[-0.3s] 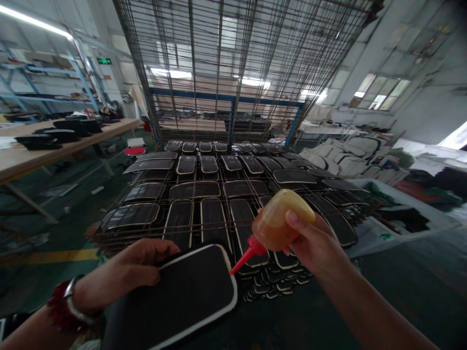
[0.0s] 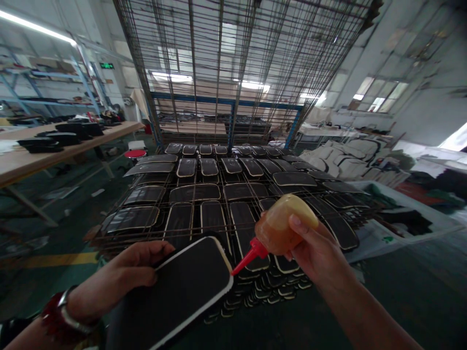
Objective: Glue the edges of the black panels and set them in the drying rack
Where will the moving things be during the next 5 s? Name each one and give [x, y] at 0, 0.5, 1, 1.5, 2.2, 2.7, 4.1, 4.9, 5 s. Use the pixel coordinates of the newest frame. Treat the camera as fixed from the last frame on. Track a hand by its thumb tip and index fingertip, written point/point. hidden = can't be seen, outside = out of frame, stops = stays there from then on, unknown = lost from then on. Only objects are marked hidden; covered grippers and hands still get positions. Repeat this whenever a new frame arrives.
glue squeeze bottle with red nozzle: [283, 226] [282, 214] [269, 233] [261, 253] [294, 238] [285, 246] [244, 256] [252, 257] [268, 247]
black panel with white edge: [175, 296] [188, 278] [187, 277] [187, 263] [188, 232] [192, 229] [213, 220] [203, 253] [200, 259]
left hand: [160, 286]/[183, 268] [181, 276]/[186, 259] [184, 261]/[186, 242] [184, 244]/[183, 227] [167, 234]/[158, 231] [172, 233]/[165, 228] [224, 236]/[227, 235] [207, 252]/[211, 232] [201, 259]/[208, 238]
right hand: [289, 217]/[281, 217] [286, 206]/[285, 211] [271, 227]/[269, 225] [265, 250]/[263, 236] [300, 241]/[298, 220] [293, 247]/[292, 223] [261, 244]/[244, 238] [262, 237]/[247, 239] [277, 231]/[262, 228]

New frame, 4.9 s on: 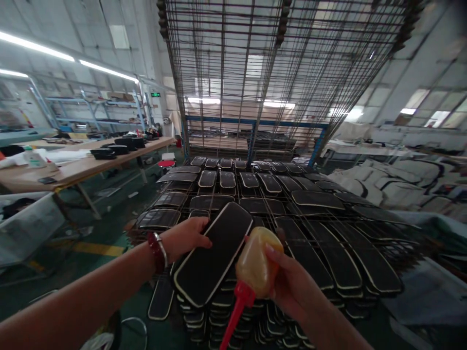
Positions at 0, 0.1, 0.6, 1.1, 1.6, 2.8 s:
glue squeeze bottle with red nozzle: [257, 264] [274, 258] [314, 224] [311, 228] [300, 244] [289, 280]
black panel with white edge: [214, 253] [211, 257] [208, 281] [209, 274] [209, 275] [203, 248]
left hand: [217, 252]/[223, 236] [212, 257]/[219, 240] [205, 286]/[219, 269] [207, 280]/[222, 261] [209, 276]/[226, 254] [198, 239]/[201, 228]
right hand: [268, 246]/[255, 248] [282, 243]/[270, 240] [320, 217]/[313, 210] [317, 221]/[316, 220] [304, 237]/[302, 234] [290, 278]/[296, 259]

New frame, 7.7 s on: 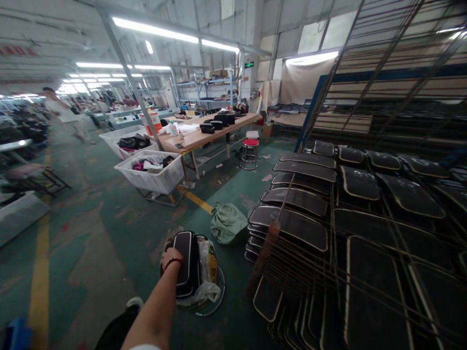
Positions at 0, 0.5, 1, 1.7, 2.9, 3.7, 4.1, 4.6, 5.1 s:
black panel with white edge: hidden [179, 228] outside hidden hidden hidden outside outside outside

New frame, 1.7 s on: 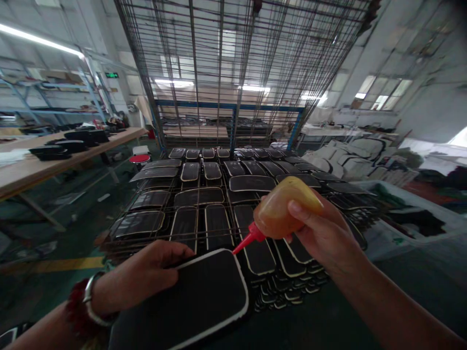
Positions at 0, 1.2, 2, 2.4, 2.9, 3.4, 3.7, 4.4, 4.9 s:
glue squeeze bottle with red nozzle: [285, 209] [292, 213] [270, 243] [262, 263] [273, 252] [278, 248] [274, 248] [229, 257] [213, 248]
black panel with white edge: [186, 303] [192, 279] [185, 285] [182, 285] [177, 256] [180, 245] [181, 236] [185, 218] [175, 241]
left hand: [185, 285]/[205, 274] [190, 270]/[198, 255] [187, 260]/[186, 245] [181, 255]/[181, 240] [155, 246]/[152, 238] [162, 253]/[147, 250] unknown
right hand: [289, 204]/[285, 192] [298, 204]/[296, 206] [274, 236]/[270, 229] [265, 256]/[263, 240] [275, 249]/[274, 234] [279, 246]/[279, 229] [277, 243]/[277, 229] [238, 245]/[227, 238] [215, 241]/[212, 233]

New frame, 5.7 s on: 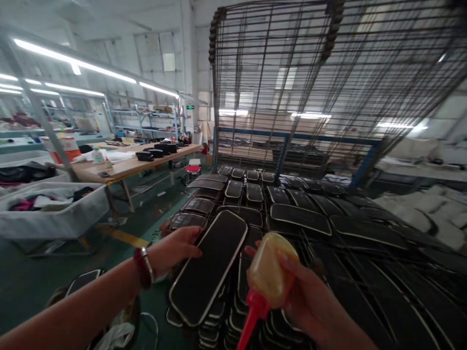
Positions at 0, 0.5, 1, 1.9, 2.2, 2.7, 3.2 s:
glue squeeze bottle with red nozzle: [270, 272] [318, 231] [324, 239] [304, 282] [307, 292] [290, 286] [289, 250]
black panel with white edge: [209, 266] [210, 283] [212, 278] [220, 276] [222, 261] [228, 251] [238, 281]
left hand: [209, 261]/[216, 246] [213, 277]/[224, 265] [219, 268]/[230, 257] [224, 255]/[227, 241] [223, 245]/[224, 235] [220, 239]/[224, 229] [232, 260]/[240, 242]
right hand: [276, 252]/[263, 249] [326, 224]/[320, 219] [330, 231]/[328, 230] [310, 275]/[308, 264] [310, 287]/[310, 272] [303, 274]/[294, 267] [295, 245]/[295, 237]

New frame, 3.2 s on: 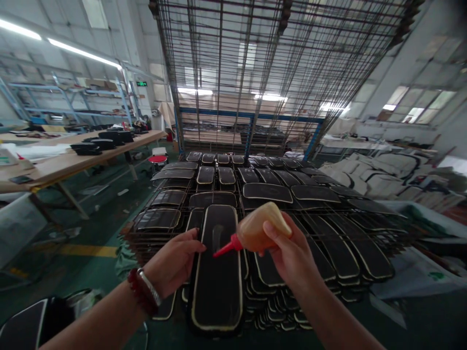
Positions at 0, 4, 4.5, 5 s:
glue squeeze bottle with red nozzle: [261, 228] hidden hidden [292, 219]
black panel with white edge: [218, 266] [215, 191] stops
black panel with white edge: [25, 325] outside [24, 321] [92, 256]
left hand: [208, 251]/[215, 231] [20, 338]/[4, 345] unknown

